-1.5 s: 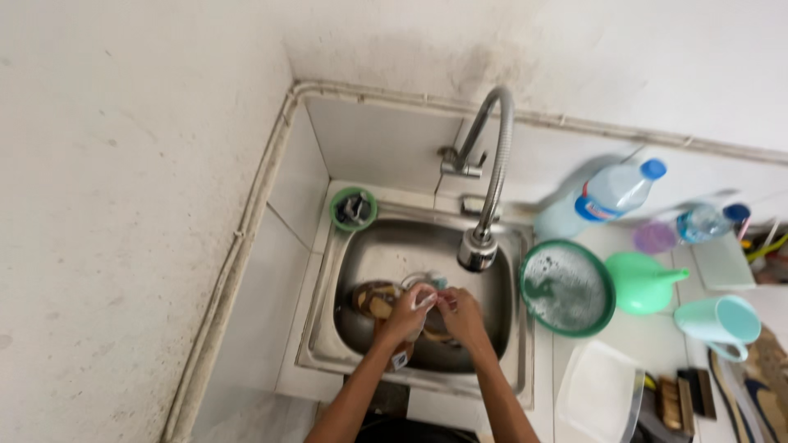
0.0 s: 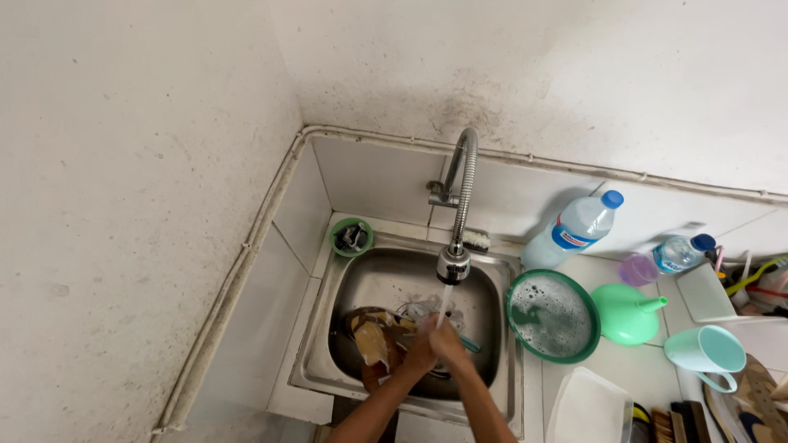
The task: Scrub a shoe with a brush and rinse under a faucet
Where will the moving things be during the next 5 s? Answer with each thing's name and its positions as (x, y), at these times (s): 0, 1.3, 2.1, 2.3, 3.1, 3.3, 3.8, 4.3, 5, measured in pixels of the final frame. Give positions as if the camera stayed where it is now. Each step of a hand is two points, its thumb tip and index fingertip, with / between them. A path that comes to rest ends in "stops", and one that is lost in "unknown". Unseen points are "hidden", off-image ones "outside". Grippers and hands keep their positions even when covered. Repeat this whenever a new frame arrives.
tan and brown sandal: (392, 338) (392, 338) (392, 338) (392, 338) (392, 325) (396, 325) (400, 315) stops
light blue scrub brush: (465, 341) (427, 337) (445, 352) (438, 358) (443, 352) (434, 350) (408, 337) (405, 339) (401, 342)
left hand: (443, 332)/(445, 329) (457, 373)/(424, 336) (437, 314)/(441, 318) (419, 311)/(430, 329) (412, 320)/(399, 313) (409, 352)/(384, 313) (403, 311)/(365, 286) (396, 307)/(368, 292) (394, 304)/(372, 294)
right hand: (432, 311)/(426, 336) (430, 318)/(431, 324) (468, 372)/(456, 375) (443, 345)/(445, 351) (463, 378)/(447, 362) (459, 373)/(450, 366) (421, 348)/(415, 356) (398, 325)/(398, 332) (417, 353)/(406, 345)

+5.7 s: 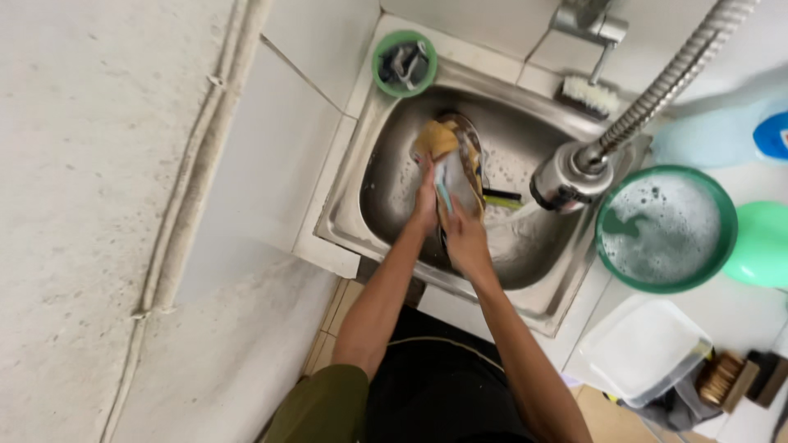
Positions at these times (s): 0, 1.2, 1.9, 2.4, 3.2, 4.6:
tan and brown sandal: (456, 175) (438, 193) (460, 191) (482, 189) (482, 189) (484, 170)
light blue scrub brush: (443, 192) (529, 201) (541, 210) (538, 223) (348, 168) hidden
black and neon yellow toothbrushes: (502, 198) (502, 198) hidden hidden (322, 173) (322, 188)
left hand: (436, 165)/(433, 152) (432, 219)/(428, 188) (450, 216)/(453, 188) (479, 217)/(474, 204) (332, 190)/(327, 184) (485, 178)/(476, 160)
right hand: (455, 218)/(451, 195) (498, 223)/(527, 215) (537, 228)/(553, 218) (531, 258)/(534, 262) (343, 202)/(352, 213) (484, 212)/(485, 202)

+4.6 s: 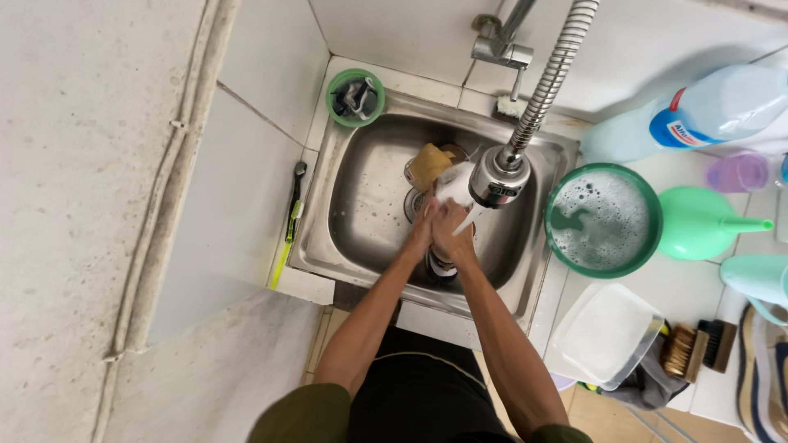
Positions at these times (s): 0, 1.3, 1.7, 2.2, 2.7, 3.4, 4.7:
tan and brown sandal: (446, 191) (441, 202) (443, 202) (468, 208) (459, 209) (461, 210) (452, 216)
light blue scrub brush: hidden (429, 229) (436, 236) (453, 245) (423, 240) (413, 236) (412, 240)
left hand: (444, 196)/(436, 182) (419, 193)/(434, 184) (434, 208)/(425, 204) (446, 224)/(463, 202) (439, 255)/(435, 200) (439, 259)/(438, 204) (395, 259)/(426, 208)
right hand: (449, 228)/(450, 219) (444, 258)/(437, 235) (441, 250)/(435, 229) (475, 259)/(471, 255) (449, 259)/(452, 267) (428, 250)/(431, 256) (437, 260)/(446, 271)

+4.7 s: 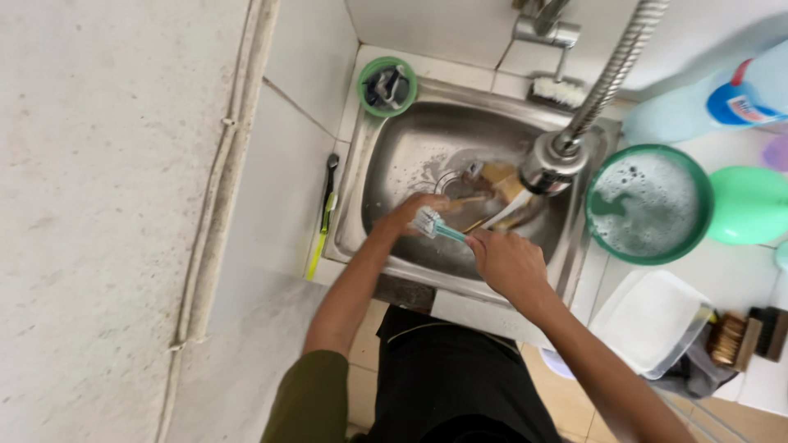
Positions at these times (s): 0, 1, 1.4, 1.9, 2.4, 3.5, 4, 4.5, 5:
tan and brown sandal: (483, 203) (487, 204) (493, 208) (490, 211) (494, 209) (481, 217) (462, 185) (467, 196) (458, 198)
light blue scrub brush: (443, 229) (464, 231) (464, 221) (462, 225) (473, 227) (498, 228) (483, 213) (468, 197) hidden
left hand: (428, 249)/(458, 196) (444, 157)/(462, 150) (452, 162)/(465, 150) (453, 167)/(461, 156) (470, 169)/(467, 154) (484, 205)/(485, 198) (481, 190)/(467, 175) (484, 214)/(480, 218) (451, 149)/(464, 158)
right hand: (470, 248)/(478, 259) (479, 256)/(468, 243) (478, 248)/(467, 229) (472, 247)/(462, 227) (475, 240)/(466, 221) (498, 243)/(499, 251) (473, 199)/(467, 199) (458, 208)/(466, 202) (454, 217)/(454, 206)

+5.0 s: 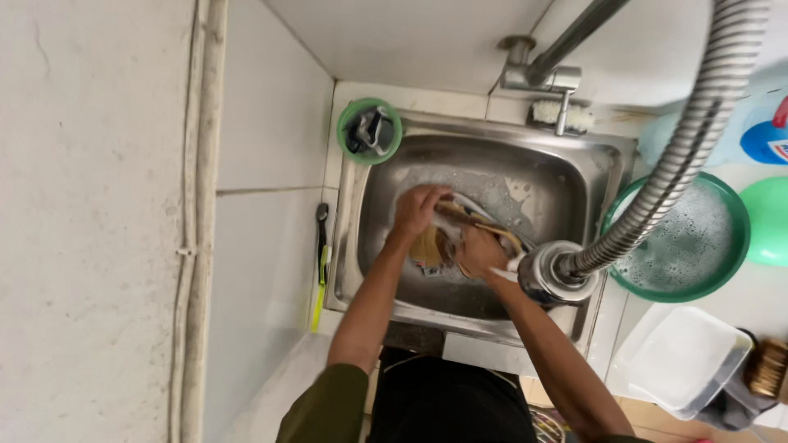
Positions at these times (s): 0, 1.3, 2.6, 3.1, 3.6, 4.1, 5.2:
tan and brown sandal: (458, 234) (466, 253) (467, 265) (449, 258) (458, 260) (458, 266) (460, 266)
light blue scrub brush: hidden (508, 263) (420, 223) (383, 258) (397, 248) (400, 246) (446, 249)
left hand: (445, 182)/(461, 188) (446, 274)/(455, 280) (431, 230)/(410, 237) (363, 221)/(390, 192) (384, 210)/(396, 202) (377, 210)/(406, 202) (358, 207)/(370, 230)
right hand: (456, 247)/(456, 233) (521, 295)/(520, 279) (414, 253)/(426, 237) (401, 286)/(395, 256) (414, 274)/(405, 246) (412, 280)/(408, 248) (453, 278)/(454, 253)

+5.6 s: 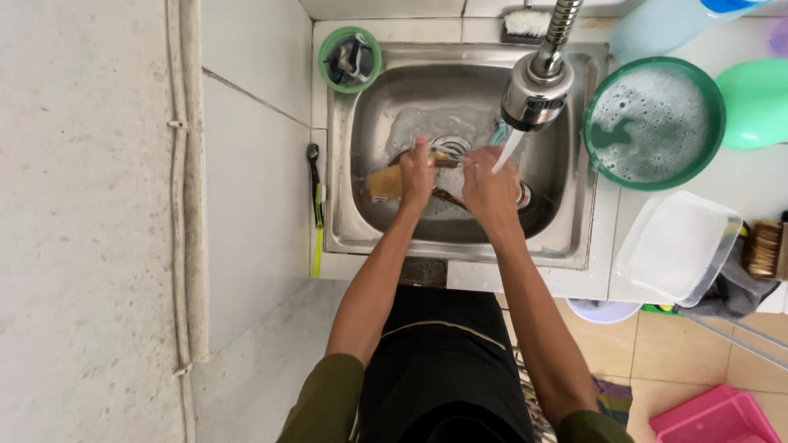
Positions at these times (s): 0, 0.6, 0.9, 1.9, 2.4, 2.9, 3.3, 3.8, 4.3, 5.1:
left hand: (420, 132)/(428, 167) (450, 141)/(458, 159) (440, 146)/(443, 168) (403, 183)/(394, 169) (460, 173)/(453, 141) (473, 173)/(462, 185) (443, 147)/(446, 148) (439, 175)/(429, 157) (426, 128)/(424, 167) (445, 233)/(452, 187)
right hand: (466, 164)/(466, 158) (474, 135)/(448, 146) (458, 130)/(432, 151) (477, 139)/(454, 147) (475, 131)/(447, 141) (449, 143)/(455, 154) (458, 138)/(433, 148) (469, 139)/(455, 166) (465, 132)/(433, 152) (472, 141)/(459, 148)

